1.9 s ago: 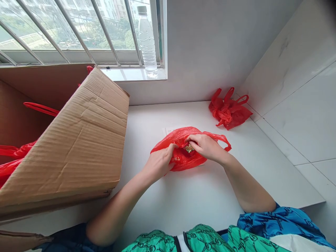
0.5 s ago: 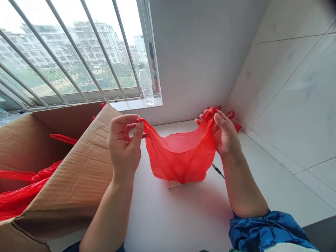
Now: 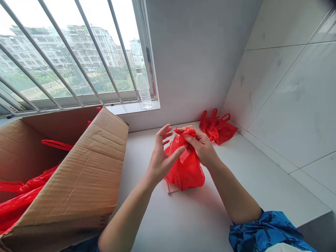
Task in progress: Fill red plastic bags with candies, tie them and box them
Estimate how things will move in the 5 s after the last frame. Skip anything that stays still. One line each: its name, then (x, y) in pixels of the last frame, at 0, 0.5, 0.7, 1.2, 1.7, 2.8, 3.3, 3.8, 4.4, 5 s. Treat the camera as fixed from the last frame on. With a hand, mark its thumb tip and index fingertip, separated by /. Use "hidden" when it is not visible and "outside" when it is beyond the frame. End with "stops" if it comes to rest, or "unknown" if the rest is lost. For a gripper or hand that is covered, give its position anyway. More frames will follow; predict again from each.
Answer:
red plastic bag of candies: (185, 167) (180, 171) (177, 173) (174, 166) (178, 168) (181, 173) stops
left hand: (184, 147)/(175, 128) (170, 144)/(175, 140) (172, 148)/(178, 144) (162, 144)/(162, 142) (155, 152)/(152, 146) (180, 177)/(178, 160) stops
right hand: (184, 134)/(177, 132) (185, 150)/(177, 151) (181, 151)/(175, 151) (209, 160)/(210, 161) (213, 163)/(206, 157) (178, 172)/(177, 158) stops

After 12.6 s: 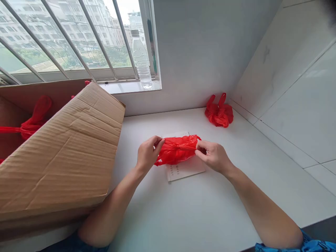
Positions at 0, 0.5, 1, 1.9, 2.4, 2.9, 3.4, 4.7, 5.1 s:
red plastic bag of candies: (177, 150) (178, 153) (179, 153) (179, 154) (180, 155) (180, 154) (182, 151) (189, 150) (187, 157)
left hand: (164, 142)/(163, 146) (174, 151)/(177, 150) (175, 152)/(177, 152) (171, 152)/(169, 146) (174, 152)/(175, 150) (173, 151)/(175, 152) (168, 146)/(166, 135) (178, 157)/(175, 160) (171, 164)/(177, 150)
right hand: (198, 152)/(202, 156) (185, 153)/(188, 147) (183, 154)/(183, 154) (196, 148)/(197, 146) (190, 149)/(189, 146) (184, 152)/(186, 154) (199, 143)/(201, 140) (188, 168)/(189, 140) (187, 155)/(183, 152)

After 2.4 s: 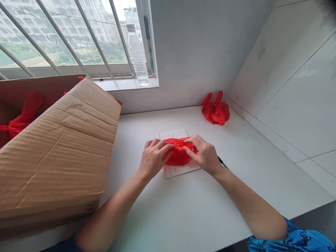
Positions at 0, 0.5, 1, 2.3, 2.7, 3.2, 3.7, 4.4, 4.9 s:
red plastic bag of candies: (177, 152) (177, 151) (179, 148) (186, 147) (184, 154) (185, 149) stops
left hand: (171, 150)/(172, 148) (170, 148)/(172, 149) (165, 143)/(164, 133) (176, 154)/(172, 157) (168, 162)/(174, 148) (173, 148)/(176, 149) (170, 148)/(168, 150) (168, 144)/(169, 135) (167, 143)/(170, 144)
right hand: (187, 146)/(186, 143) (182, 149)/(183, 151) (196, 140)/(198, 137) (186, 165)/(186, 137) (184, 152)/(180, 149) (190, 148)/(185, 143) (191, 146)/(188, 145) (189, 143)/(192, 141) (191, 143)/(192, 141)

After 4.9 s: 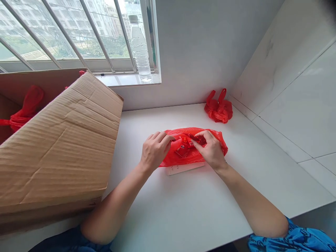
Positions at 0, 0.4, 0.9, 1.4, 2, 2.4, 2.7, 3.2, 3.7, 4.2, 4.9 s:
red plastic bag of candies: (188, 148) (188, 149) (184, 150) (180, 150) (185, 144) (187, 144) (186, 144) (187, 144) (190, 146) (191, 144) (192, 142)
dark red candy packet with white label: (198, 141) (193, 140) (187, 139) (181, 138) (195, 142) (198, 144) (191, 147) (191, 141) hidden hidden hidden
left hand: (170, 140)/(173, 141) (172, 147)/(169, 148) (159, 159)/(156, 163) (154, 159)/(155, 161) (163, 154)/(164, 140) (163, 153)/(163, 139) (165, 154)/(165, 140) (166, 156)/(166, 142) (168, 157)/(168, 141) (170, 158)/(170, 143) (176, 151)/(171, 156)
right hand: (194, 140)/(195, 139) (195, 142)/(189, 137) (193, 147)/(187, 145) (181, 140)/(177, 135) (196, 146)/(191, 144) (192, 138)/(196, 145) (190, 135)/(195, 149) (188, 141)/(187, 138) (196, 141)/(193, 143) (186, 135)/(191, 139) (179, 154)/(177, 148)

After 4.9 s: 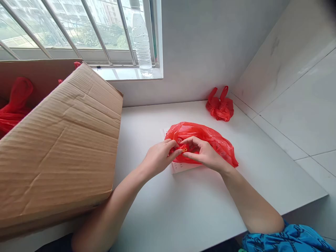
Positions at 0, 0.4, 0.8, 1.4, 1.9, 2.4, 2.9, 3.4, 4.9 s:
red plastic bag of candies: (198, 141) (200, 142) (200, 142) (200, 142) (200, 142) (196, 143) (209, 138) (210, 124) (188, 145)
red candy with gold lettering: (183, 148) (184, 148) (184, 147) (183, 146) (184, 146) (183, 141) hidden hidden hidden
left hand: (182, 149)/(176, 155) (181, 146)/(175, 155) (181, 145)/(173, 154) (179, 143)/(171, 152) (182, 150)/(178, 144) (172, 145)/(174, 129) (164, 130)/(165, 111) (169, 59)/(165, 43) (185, 116)/(187, 118)
right hand: (184, 153)/(182, 147) (187, 143)/(188, 149) (186, 143)/(189, 149) (183, 152)/(181, 144) (184, 152)/(182, 144) (215, 152)/(215, 149) (263, 123)/(260, 125) (258, 77)/(249, 72) (195, 121)/(196, 122)

